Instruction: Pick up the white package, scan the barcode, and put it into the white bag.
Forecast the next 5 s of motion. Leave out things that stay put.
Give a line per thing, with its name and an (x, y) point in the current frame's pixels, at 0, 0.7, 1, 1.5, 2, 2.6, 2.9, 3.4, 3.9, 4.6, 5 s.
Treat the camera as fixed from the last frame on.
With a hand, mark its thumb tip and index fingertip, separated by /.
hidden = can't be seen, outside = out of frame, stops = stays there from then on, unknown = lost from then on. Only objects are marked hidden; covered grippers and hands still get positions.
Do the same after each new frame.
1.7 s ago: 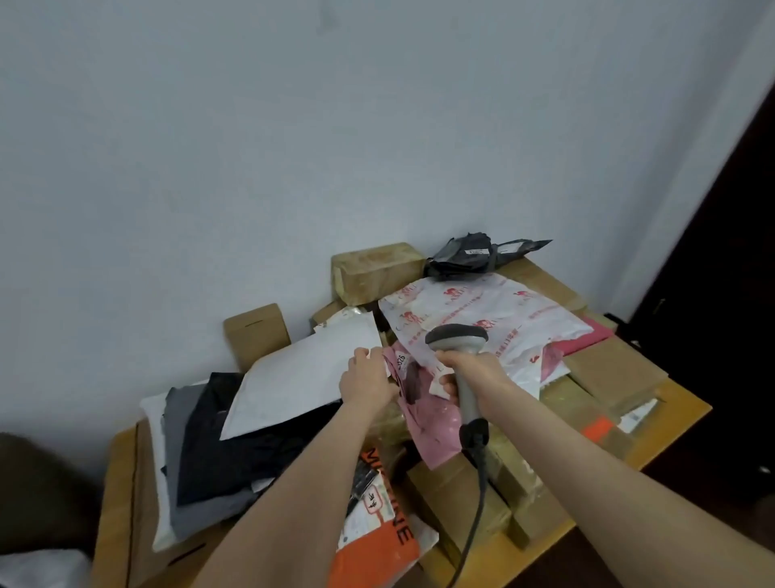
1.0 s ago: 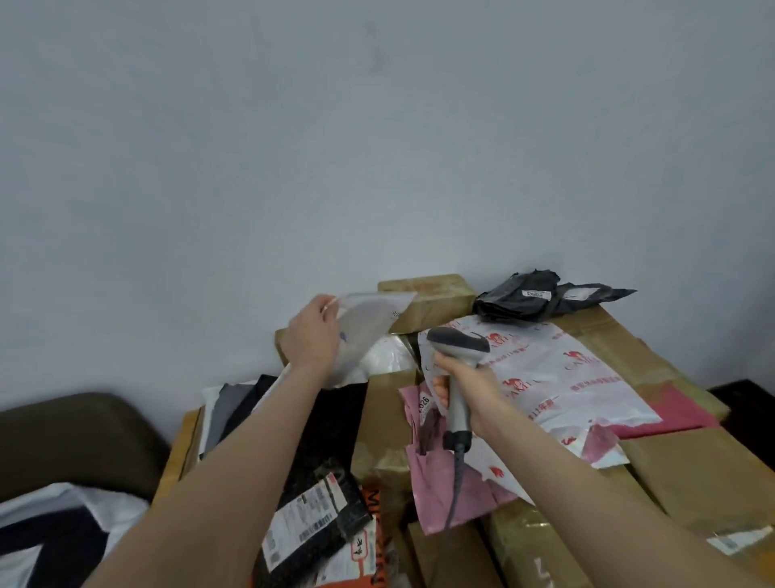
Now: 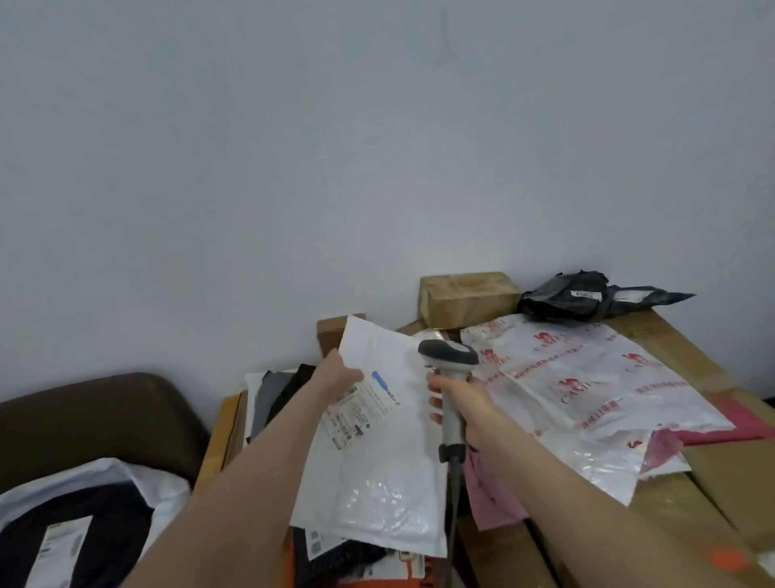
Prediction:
gray handheld barcode scanner: (451, 383) (403, 415) (403, 417) (399, 356) (412, 293) (422, 339) (422, 393) (429, 407) (430, 415) (463, 442) (401, 514)
large white bubble mailer: (378, 436) (358, 463) (360, 458) (345, 387) (383, 338) (382, 414) (387, 423) (388, 429) (385, 425) (392, 428) (346, 440)
left hand: (361, 380)/(357, 371) (308, 452)/(277, 444) (298, 502)/(291, 499) (281, 363)/(292, 366) (328, 310)/(303, 272) (314, 374)/(321, 371) (313, 376)/(315, 372) (312, 380)/(318, 380) (312, 382)/(316, 383) (317, 403)/(320, 398) (255, 447)/(258, 440)
right hand: (424, 379)/(432, 379) (377, 417)/(388, 410) (379, 424)/(390, 419) (376, 372)/(387, 350) (399, 313)/(398, 309) (397, 344)/(404, 349) (403, 405)/(408, 415) (421, 424)/(422, 438) (423, 434)/(424, 447) (433, 415)/(440, 432) (376, 493)/(384, 497)

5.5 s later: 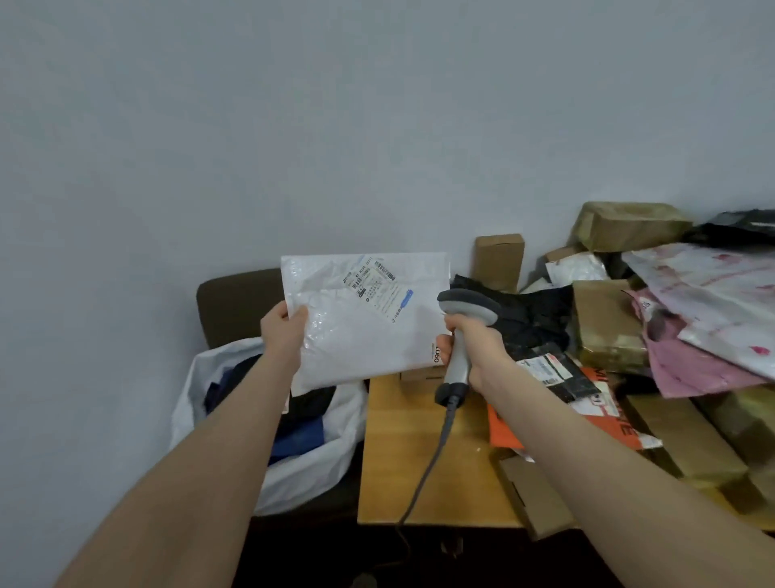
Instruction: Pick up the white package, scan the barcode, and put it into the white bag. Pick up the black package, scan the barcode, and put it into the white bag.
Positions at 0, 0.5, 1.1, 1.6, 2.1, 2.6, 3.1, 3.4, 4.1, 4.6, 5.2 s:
gray handheld barcode scanner: (461, 336) (299, 326) (307, 354) (318, 356) (411, 373) (638, 395) (647, 347) (642, 323) (672, 292) (681, 308) (684, 310)
large white bubble mailer: (366, 318) (240, 372) (281, 413) (280, 412) (260, 401) stops
small black bubble mailer: (555, 373) (555, 373) (555, 373) (555, 373) (555, 373) (542, 385) (522, 397) (520, 359) (567, 298) (567, 305) (564, 305)
left hand: (303, 311)/(306, 304) (170, 340)/(174, 340) (245, 387)/(234, 360) (273, 371)/(274, 358) (374, 348)/(378, 333) (537, 381)/(535, 350) (539, 385)/(513, 342) (531, 328)/(521, 322) (556, 293)/(564, 291) (558, 299)/(565, 298) (557, 297)/(555, 297)
right hand: (442, 322)/(445, 327) (284, 318)/(287, 323) (296, 349)/(298, 353) (305, 349)/(307, 355) (393, 361)/(396, 369) (607, 379)/(615, 387) (622, 336)/(623, 343) (617, 310)/(618, 320) (647, 285)/(652, 286) (652, 310)/(656, 323) (656, 315)/(664, 324)

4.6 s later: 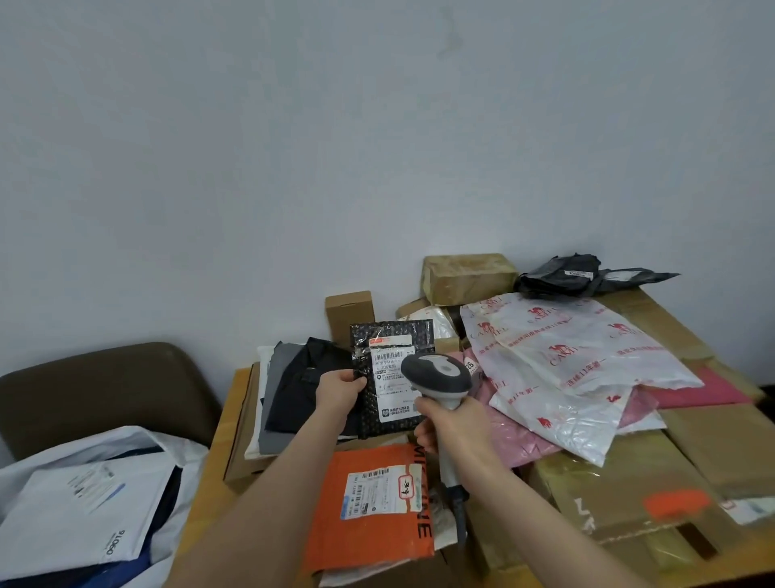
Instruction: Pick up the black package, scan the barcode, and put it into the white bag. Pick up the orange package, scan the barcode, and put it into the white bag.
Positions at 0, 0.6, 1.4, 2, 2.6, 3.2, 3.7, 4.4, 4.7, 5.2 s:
gray handheld barcode scanner: (442, 400) (441, 404) (287, 450) (99, 458) (128, 456) (128, 461) (220, 535) (418, 488) (425, 456) (430, 434)
small black bubble mailer: (392, 376) (389, 375) (257, 446) (77, 486) (117, 488) (98, 481) (104, 488) stops
orange Mistine mailer: (373, 503) (373, 503) (373, 503) (373, 503) (373, 503) (373, 503) (373, 503) (371, 509) (375, 513) (383, 525)
left hand: (363, 380)/(369, 378) (362, 378)/(364, 376) (204, 464)/(206, 463) outside/(12, 495) (94, 502)/(90, 472) (112, 477)/(114, 451) (215, 496)/(216, 458) (359, 500)/(352, 448) (359, 487)/(354, 445) (357, 459)/(356, 454)
right hand: (415, 404)/(417, 420) (417, 411)/(419, 424) (266, 448)/(264, 458) (81, 454)/(78, 461) (114, 452)/(116, 457) (116, 454)/(114, 461) (200, 520)/(202, 530) (394, 475)/(400, 482) (401, 449)/(405, 458) (408, 446)/(414, 444)

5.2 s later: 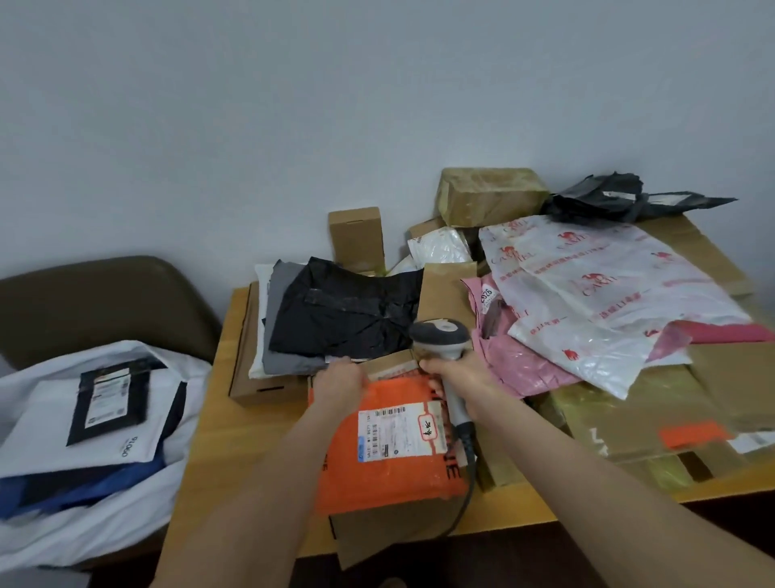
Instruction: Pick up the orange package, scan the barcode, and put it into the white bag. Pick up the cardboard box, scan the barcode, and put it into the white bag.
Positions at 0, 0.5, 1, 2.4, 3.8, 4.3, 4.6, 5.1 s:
gray handheld barcode scanner: (447, 361) (443, 314) (444, 304) (419, 355) (75, 388) (93, 391) (113, 388) (114, 389)
small black bubble mailer: (110, 400) (110, 400) (110, 400) (110, 400) (110, 400) (110, 400) (110, 400) (93, 381)
orange Mistine mailer: (390, 443) (377, 321) (365, 280) (366, 306) (71, 428) (61, 417) (56, 422) (53, 423)
left hand: (365, 382)/(364, 377) (384, 273)/(389, 266) (343, 317)/(337, 312) (327, 322)/(318, 319) (11, 441)/(14, 447) (89, 436)/(85, 401) (90, 440)/(84, 407) (110, 390)/(109, 361)
right hand: (422, 372)/(430, 371) (415, 319)/(422, 319) (417, 302)/(420, 304) (393, 367)/(395, 372) (61, 390)/(53, 394) (74, 391)/(78, 393) (100, 389)/(97, 392) (94, 388)/(95, 393)

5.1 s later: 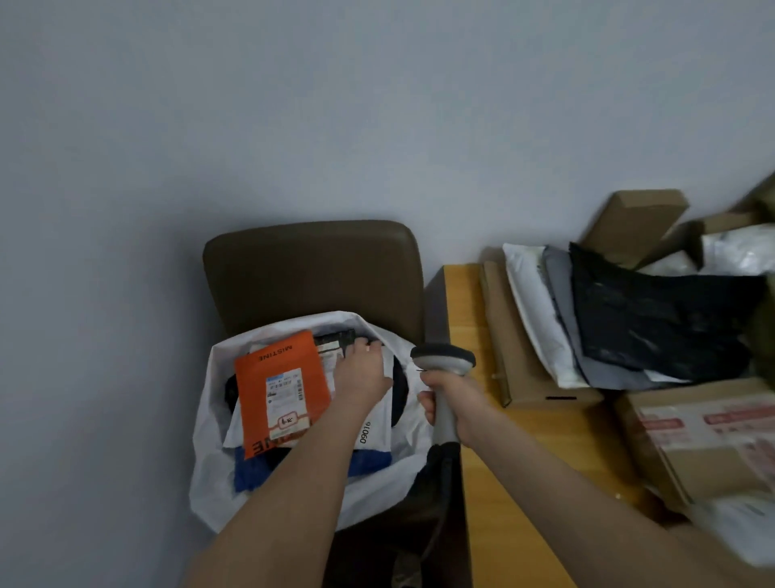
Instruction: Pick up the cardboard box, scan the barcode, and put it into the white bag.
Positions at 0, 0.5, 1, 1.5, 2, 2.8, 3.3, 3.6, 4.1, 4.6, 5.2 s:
gray handheld barcode scanner: (444, 386) outside outside outside outside outside outside outside outside outside outside
small black bubble mailer: (335, 355) (359, 379) stops
cardboard box with red-printed tape: (708, 443) (708, 443) (724, 446) (712, 439) outside outside outside outside outside outside outside
left hand: (390, 376)/(378, 341) (680, 457)/(656, 401) (721, 447)/(678, 427) (684, 424)/(645, 428) outside outside outside outside/(773, 323) outside outside/(743, 363) outside/(733, 361)
right hand: (419, 380)/(421, 387) outside outside outside outside outside outside outside outside outside outside

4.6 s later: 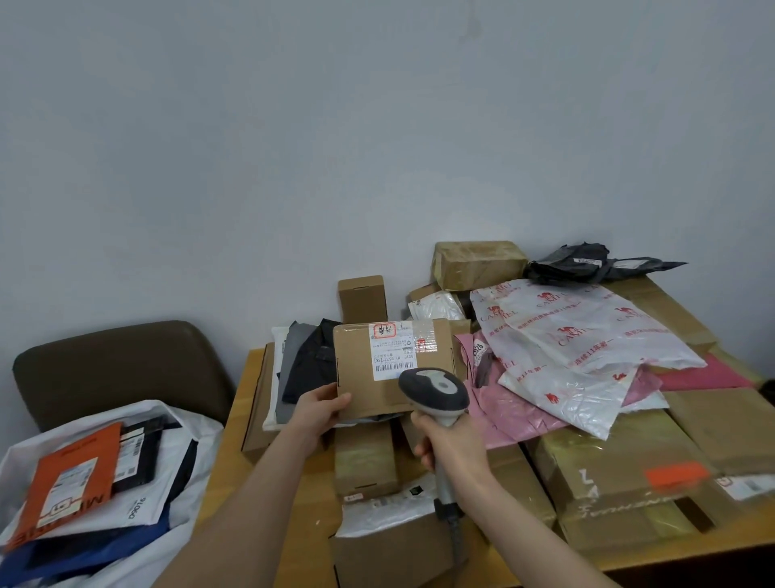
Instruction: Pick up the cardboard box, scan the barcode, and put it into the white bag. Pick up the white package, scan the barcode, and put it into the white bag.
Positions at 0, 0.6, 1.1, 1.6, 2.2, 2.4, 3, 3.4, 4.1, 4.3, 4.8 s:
gray handheld barcode scanner: (440, 415) (433, 420) (414, 424) (400, 442) (355, 508) (295, 488) (106, 421) (109, 431) (172, 455) (243, 494) (444, 497)
cardboard box with red-printed tape: (394, 367) (390, 367) (387, 368) (381, 370) (348, 396) (309, 396) (99, 439) (103, 465) stops
left hand: (351, 400)/(340, 388) (344, 400)/(334, 387) (334, 397)/(325, 384) (322, 403)/(315, 389) (278, 450)/(273, 431) (233, 453)/(232, 437) (26, 472)/(33, 466) (32, 487)/(40, 484) (160, 434)/(167, 413) (222, 454)/(225, 430) (393, 529)/(387, 473)
right hand: (413, 418)/(416, 435) (410, 434)/(411, 448) (393, 437)/(391, 453) (376, 449)/(377, 468) (328, 522)/(325, 541) (268, 495)/(266, 512) (91, 414)/(87, 422) (97, 433)/(91, 438) (156, 449)/(155, 456) (227, 484)/(224, 494) (423, 485)/(422, 496)

